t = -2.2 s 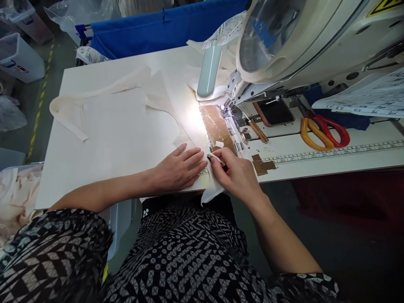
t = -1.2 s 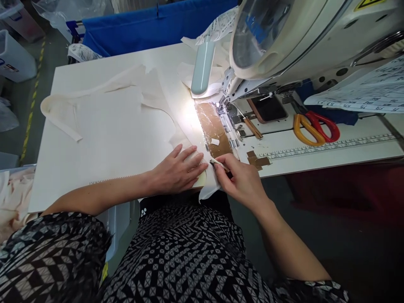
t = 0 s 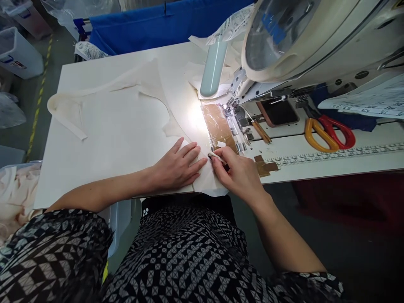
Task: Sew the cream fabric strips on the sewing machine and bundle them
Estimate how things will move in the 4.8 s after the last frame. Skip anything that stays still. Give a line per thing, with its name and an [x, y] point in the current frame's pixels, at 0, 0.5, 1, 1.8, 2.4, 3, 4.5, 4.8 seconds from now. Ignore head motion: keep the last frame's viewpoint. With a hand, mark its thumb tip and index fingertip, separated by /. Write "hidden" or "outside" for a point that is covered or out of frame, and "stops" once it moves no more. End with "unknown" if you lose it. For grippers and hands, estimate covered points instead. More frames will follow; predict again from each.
small black and white hand tool: [217, 158] [221, 166] [225, 162] [226, 168] [239, 168] [222, 162] [242, 181] [229, 169]
left hand: [198, 173]/[205, 160] [199, 173]/[205, 159] [200, 176]/[208, 163] [205, 180]/[213, 168] [195, 170]/[207, 161] [201, 173]/[211, 163] [203, 179]/[216, 169] [192, 160]/[203, 154]
right hand: [213, 158]/[212, 159] [220, 166]/[219, 170] [221, 163]/[220, 165] [223, 167]/[222, 169] [235, 169]/[233, 171] [220, 162]/[218, 164] [239, 180]/[238, 186] [227, 169]/[228, 173]

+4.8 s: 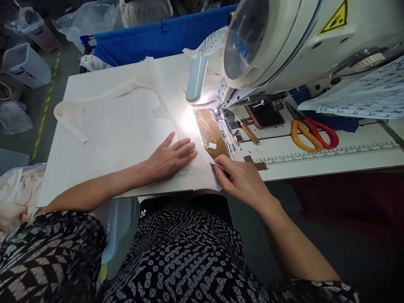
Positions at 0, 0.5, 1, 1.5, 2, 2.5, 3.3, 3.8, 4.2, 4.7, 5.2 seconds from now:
cream fabric strip: [181, 120] [180, 119] [180, 120] [179, 120] [180, 120] [179, 120] [177, 118] [177, 118] [176, 118] [174, 121] [162, 136]
small black and white hand tool: [219, 167] [210, 157] [220, 155] [216, 163] [225, 173] [224, 171] [225, 171] [223, 170] [236, 172] [236, 171] [241, 169]
left hand: [185, 160]/[196, 155] [190, 171]/[200, 159] [189, 170]/[200, 159] [195, 176]/[205, 163] [194, 175]/[204, 164] [198, 181]/[210, 169] [198, 174]/[209, 166] [199, 181]/[211, 171] [200, 181]/[212, 171] [202, 181]/[209, 173] [153, 118]/[152, 116]
right hand: [217, 167]/[218, 172] [206, 156]/[207, 159] [215, 156]/[218, 161] [213, 162]/[213, 165] [223, 172]/[224, 177] [221, 170]/[222, 174] [221, 170]/[222, 175] [220, 169]/[220, 174] [231, 172]/[230, 176] [229, 170]/[229, 173] [236, 167]/[235, 171]

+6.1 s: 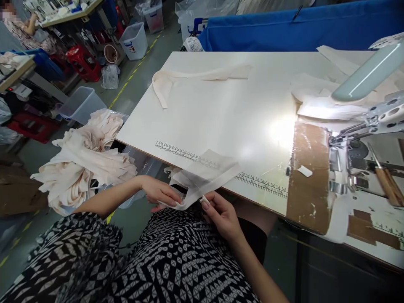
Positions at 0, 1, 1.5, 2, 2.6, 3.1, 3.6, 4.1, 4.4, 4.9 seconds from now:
cream fabric strip: [202, 175] [184, 182] [187, 179] [187, 179] [187, 179] [187, 179] [187, 179] hidden hidden hidden
cream fabric strip: [189, 75] [189, 75] [190, 75] [204, 90] [228, 160] [272, 207] [281, 216] [272, 198] [268, 196] [268, 195]
small black and white hand tool: [205, 201] [225, 209] [240, 201] [265, 186] [261, 165] [330, 214] [384, 291] [321, 197] [296, 160] [282, 154]
left hand: [179, 207]/[185, 210] [176, 180]/[178, 175] [163, 73]/[162, 66] [184, 98]/[184, 102] [242, 207]/[234, 202] [231, 161]/[223, 158] [259, 156]/[258, 154] [263, 170]/[268, 162] [260, 173]/[270, 161] [259, 171]/[271, 159]
right hand: [204, 202]/[205, 208] [218, 203]/[218, 209] unknown

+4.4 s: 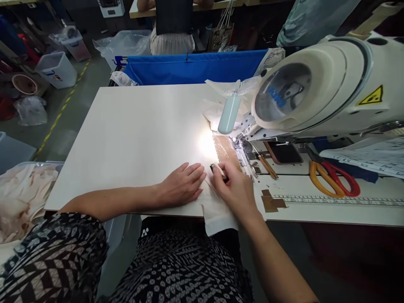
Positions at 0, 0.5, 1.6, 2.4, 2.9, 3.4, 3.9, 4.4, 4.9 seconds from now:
small black and white hand tool: [218, 171] [210, 166] [215, 173] [214, 173] [212, 172] [223, 183] [218, 182] [235, 194] [225, 191]
left hand: [203, 189]/[205, 174] [201, 187]/[205, 172] [200, 186]/[206, 173] [200, 186]/[206, 173] [199, 186]/[205, 173] [198, 186]/[205, 175] [198, 187]/[207, 178] [198, 187]/[207, 182] [203, 199]/[213, 187]
right hand: [214, 170]/[216, 174] [206, 165]/[208, 170] [211, 171]/[214, 177] [210, 170]/[213, 177] [208, 169]/[211, 177] [218, 181]/[222, 188] [214, 179]/[217, 186] [230, 193]/[233, 201] [221, 187]/[223, 194]

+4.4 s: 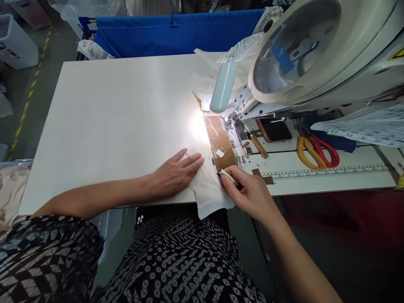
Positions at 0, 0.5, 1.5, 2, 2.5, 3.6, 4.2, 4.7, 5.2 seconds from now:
cream fabric strip: [206, 185] [206, 190] [211, 190] [213, 190] [206, 176] [204, 161] [211, 175] [211, 173] [200, 158]
small black and white hand tool: [227, 177] [217, 174] [228, 184] [235, 196] [225, 178] [223, 177] [235, 185] [229, 184] [230, 173]
left hand: [190, 173]/[199, 166] [195, 184]/[206, 171] [202, 198]/[213, 180] [202, 196]/[213, 180] [201, 174]/[202, 163] [201, 187]/[211, 176] [201, 187]/[212, 178] [205, 188]/[213, 178] [190, 167]/[198, 158]
right hand: [223, 176]/[225, 184] [214, 170]/[215, 177] [226, 183]/[226, 189] [233, 195]/[236, 203] [221, 176]/[225, 183] [219, 174]/[218, 176] [231, 184]/[229, 186] [226, 184]/[224, 187] [225, 172]/[224, 174]

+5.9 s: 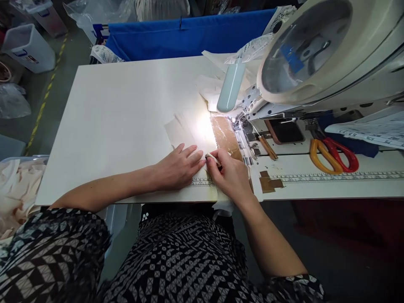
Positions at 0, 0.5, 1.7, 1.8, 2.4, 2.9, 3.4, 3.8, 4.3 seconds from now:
small black and white hand tool: [213, 161] [220, 173] [223, 168] [221, 168] [217, 166] [225, 178] [222, 174] [229, 186] [229, 183]
left hand: [193, 173]/[203, 161] [193, 173]/[202, 161] [194, 178]/[206, 167] [195, 179]/[207, 167] [196, 181]/[207, 168] [196, 182]/[207, 169] [196, 185]/[209, 171] [196, 184]/[208, 171] [201, 193]/[213, 178]
right hand: [209, 158]/[209, 161] [215, 170]/[217, 175] [217, 164]/[220, 168] [216, 166]/[218, 169] [212, 164]/[212, 167] [219, 175]/[221, 180] [217, 171]/[217, 175] [223, 182]/[224, 188] [223, 180]/[223, 183]

